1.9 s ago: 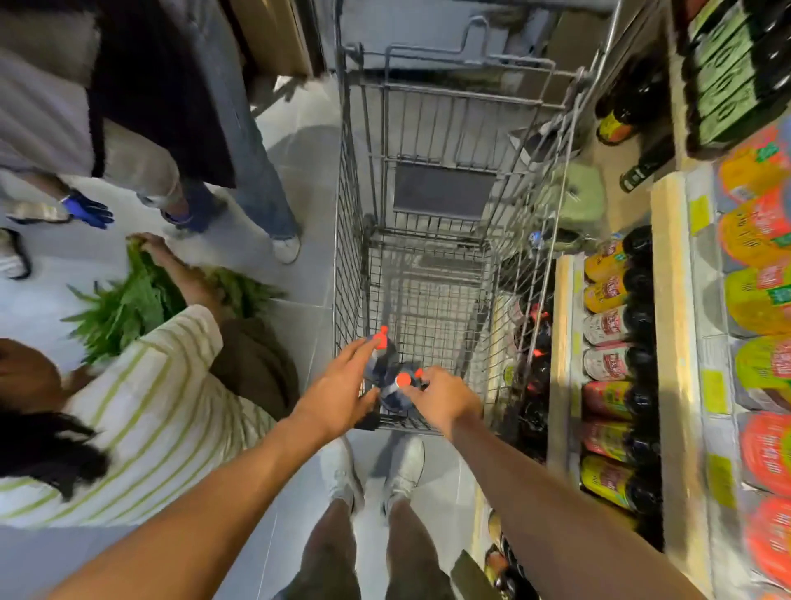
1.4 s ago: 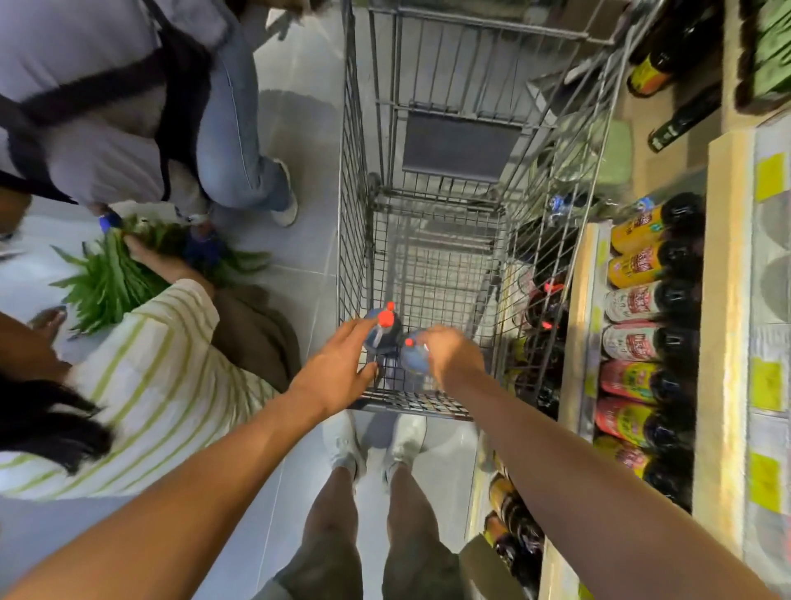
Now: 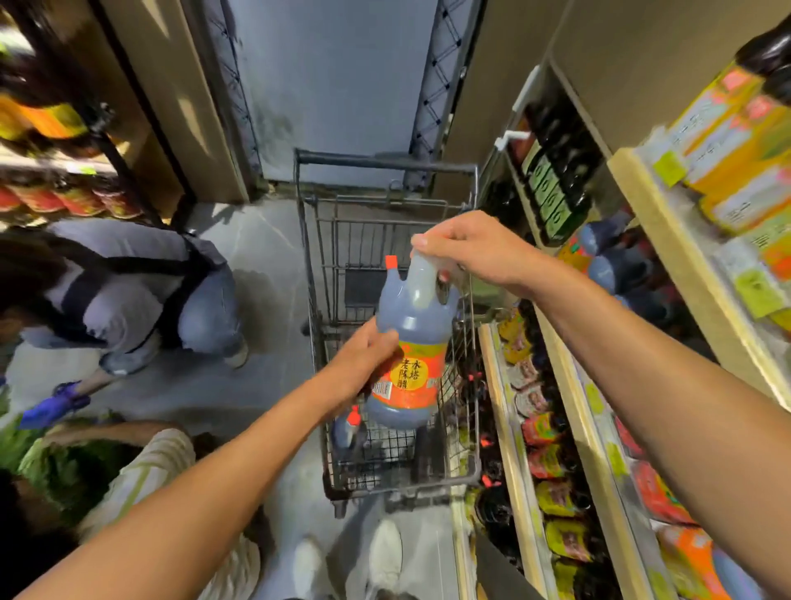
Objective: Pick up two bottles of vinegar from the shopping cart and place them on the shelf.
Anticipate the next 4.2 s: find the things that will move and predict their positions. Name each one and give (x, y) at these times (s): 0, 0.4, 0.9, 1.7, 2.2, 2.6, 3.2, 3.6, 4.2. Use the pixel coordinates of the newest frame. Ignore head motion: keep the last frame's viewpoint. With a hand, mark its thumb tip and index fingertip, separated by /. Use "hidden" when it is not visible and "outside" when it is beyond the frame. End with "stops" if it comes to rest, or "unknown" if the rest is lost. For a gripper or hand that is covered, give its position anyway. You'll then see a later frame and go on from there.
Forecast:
vinegar jug with orange label and yellow circle: (410, 349) (349, 346) (295, 371) (292, 377) (305, 340) (361, 297) (510, 318) outside hidden
vinegar jug with red-orange label: (350, 429) (350, 429) (350, 429) (357, 417) (399, 323) (459, 283) (613, 390) outside hidden
left hand: (411, 337)/(415, 326) (367, 364)/(356, 331) (317, 382)/(289, 357) (313, 381)/(291, 361) (314, 322)/(310, 324) (369, 281)/(366, 278) (541, 298)/(532, 296) outside unknown
right hand: (411, 236)/(432, 273) (380, 250)/(366, 271) (367, 436)/(377, 445) (358, 403)/(361, 408) (412, 267)/(408, 286) (478, 191)/(462, 224) (745, 281)/(679, 331) outside unknown

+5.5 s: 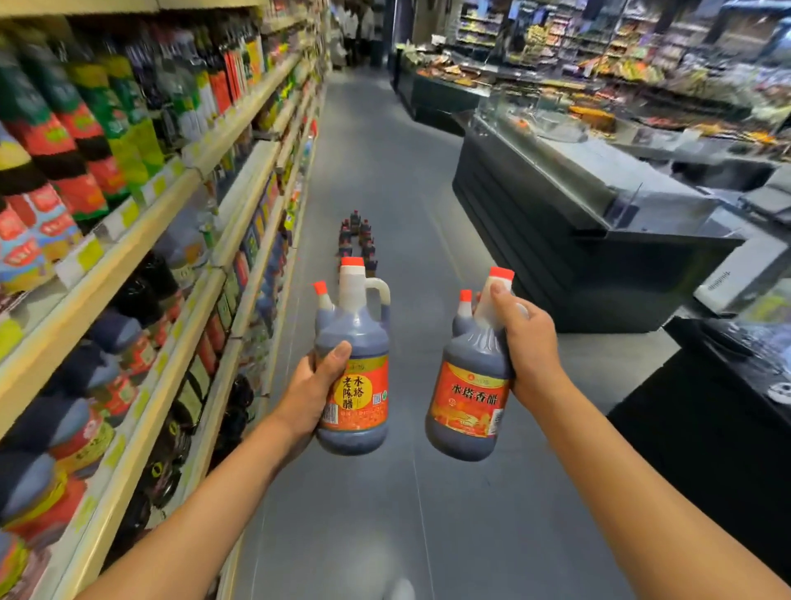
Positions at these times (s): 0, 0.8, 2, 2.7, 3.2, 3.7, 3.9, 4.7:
vinegar jug with orange label and yellow circle: (353, 369) (380, 222) (358, 148) (295, 130) (287, 138) (288, 159) (285, 167) (274, 175)
vinegar jug with red-orange label: (475, 376) (449, 216) (399, 127) (326, 94) (315, 93) (308, 106) (305, 115) (277, 118)
left hand: (362, 358)/(362, 347) (386, 200)/(379, 216) (359, 133)/(352, 144) (296, 118)/(288, 129) (290, 121)/(272, 141) (292, 140)/(269, 165) (286, 149)/(267, 173) (277, 157)/(257, 183)
right hand: (495, 285)/(479, 311) (461, 176)/(454, 190) (400, 110)/(398, 122) (310, 92)/(315, 101) (272, 102)/(285, 112) (260, 122)/(265, 130) (259, 139)/(259, 143) (253, 163)/(246, 160)

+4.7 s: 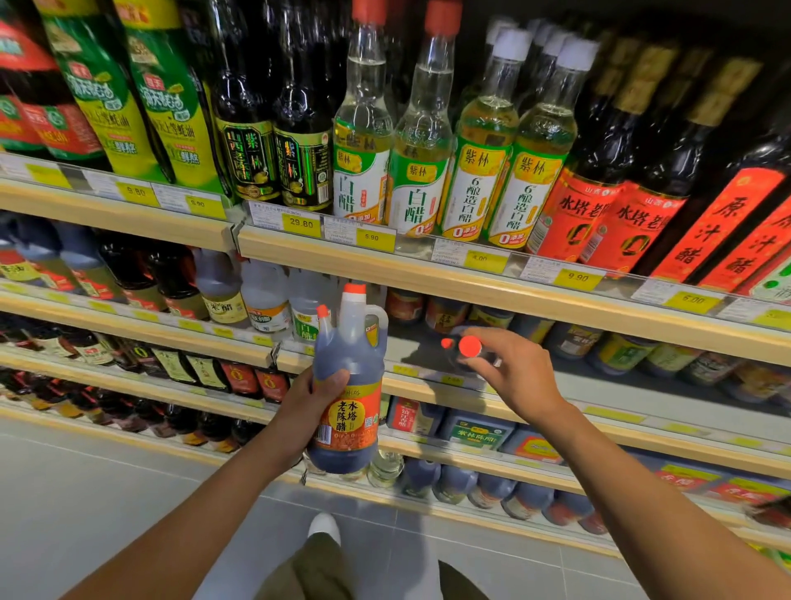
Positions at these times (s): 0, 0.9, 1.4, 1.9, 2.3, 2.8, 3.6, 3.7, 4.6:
vinegar jug with orange label and yellow circle: (347, 391) (353, 407) (344, 397) (320, 394) (313, 392) (379, 390) (423, 396) (429, 396) (492, 350)
vinegar jug with red-orange label: (472, 346) (479, 346) (473, 344) (425, 332) (402, 327) (414, 328) stops
left hand: (356, 380)/(356, 365) (359, 395)/(358, 373) (348, 386)/(348, 368) (325, 380)/(327, 368) (317, 378)/(321, 364) (383, 372)/(384, 366) (426, 373)/(431, 374) (428, 377)/(433, 373) (409, 336)/(394, 308)
right hand: (459, 357)/(459, 341) (476, 337)/(493, 339) (475, 343)/(485, 337) (425, 332)/(437, 344) (402, 326)/(413, 337) (433, 367)/(429, 369) (443, 392)/(428, 380) (435, 395)/(425, 377) (474, 372)/(496, 335)

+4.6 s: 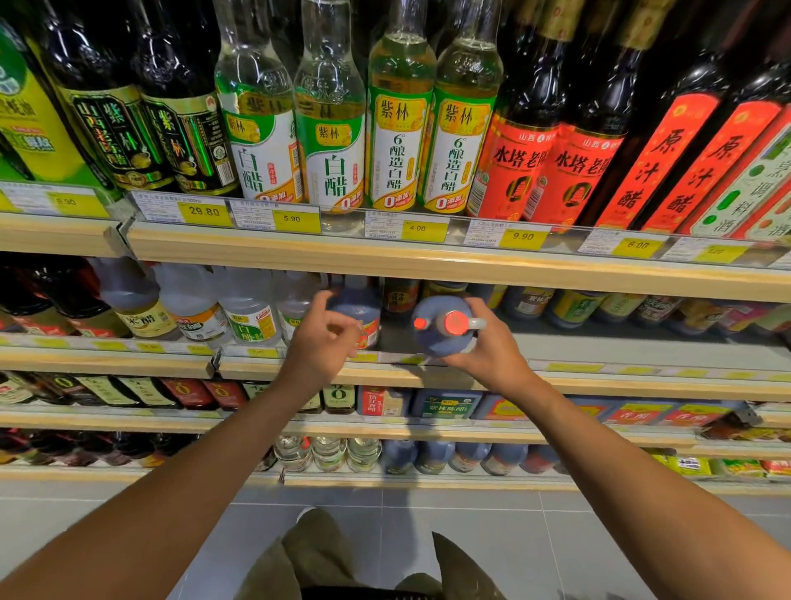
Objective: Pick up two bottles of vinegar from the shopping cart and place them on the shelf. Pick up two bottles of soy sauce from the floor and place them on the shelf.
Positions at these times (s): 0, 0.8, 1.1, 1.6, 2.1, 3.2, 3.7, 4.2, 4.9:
vinegar jug with orange label and yellow circle: (444, 327) (433, 317) (426, 318) (407, 317) (412, 312) stops
left hand: (357, 323)/(337, 295) (357, 282)/(343, 323) (354, 287)/(349, 325) (357, 285)/(348, 309) (373, 350)/(351, 306) outside/(756, 591) outside outside outside/(604, 595)
right hand: (430, 351)/(448, 308) (423, 333)/(439, 323) (422, 342)/(436, 321) (402, 340)/(414, 323) (434, 362)/(464, 324) outside outside outside outside

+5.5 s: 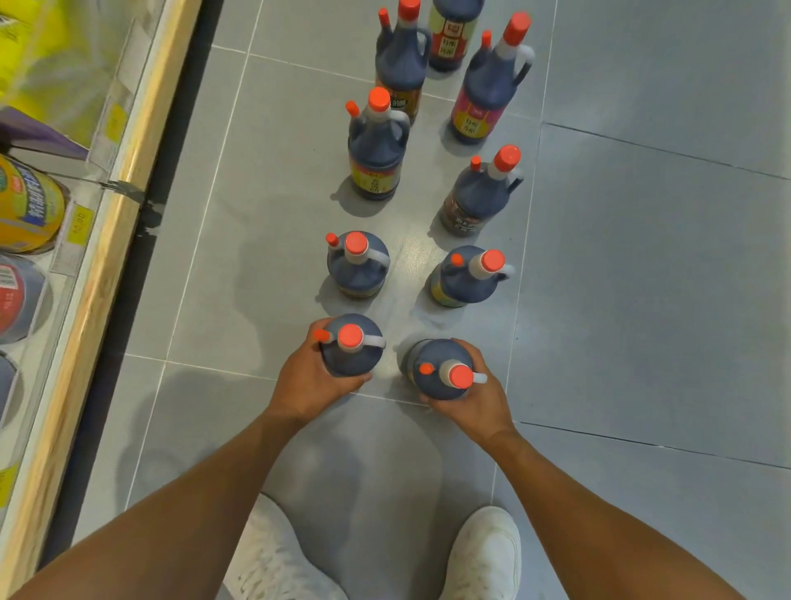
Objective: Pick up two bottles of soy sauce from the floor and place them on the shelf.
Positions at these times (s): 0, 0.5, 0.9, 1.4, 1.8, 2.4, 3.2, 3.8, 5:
dark soy sauce jug with red cap: (351, 345) (325, 332) hidden hidden hidden hidden hidden hidden hidden
dark soy sauce jug with red cap and red-yellow label: (439, 369) (450, 351) outside hidden hidden hidden hidden hidden hidden
left hand: (372, 376)/(345, 327) (357, 364)/(313, 314) unknown
right hand: (417, 384)/(441, 349) (426, 375)/(459, 336) unknown

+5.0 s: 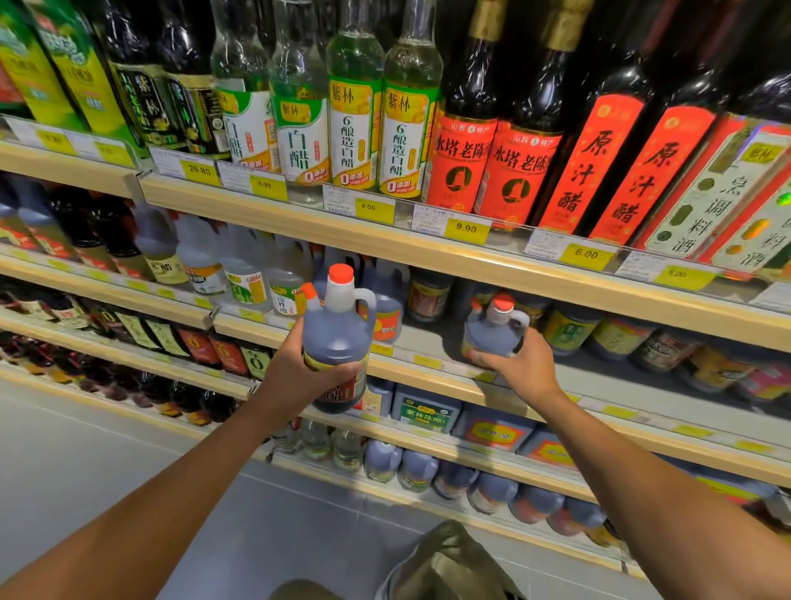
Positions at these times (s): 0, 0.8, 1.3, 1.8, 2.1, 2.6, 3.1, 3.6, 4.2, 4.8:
dark soy sauce jug with red cap: (336, 344) (354, 343) (419, 353) (431, 361) (428, 337) (430, 321) (433, 319) stops
left hand: (358, 366)/(335, 316) (382, 364)/(353, 316) (440, 378)/(421, 324) (434, 396)/(416, 355) (425, 370)/(414, 344) (405, 357)/(413, 311) (420, 340)/(420, 312) (375, 344)/(381, 293) (376, 345)/(389, 296) (402, 360)/(430, 311)
right hand: (472, 356)/(492, 335) (495, 362)/(512, 345) (417, 403)/(427, 338) (421, 390)/(442, 330) (427, 355)/(444, 310) (421, 344)/(442, 323) (430, 338)/(447, 343) (423, 312)/(444, 334) (464, 347)/(470, 345) (483, 328)/(492, 336)

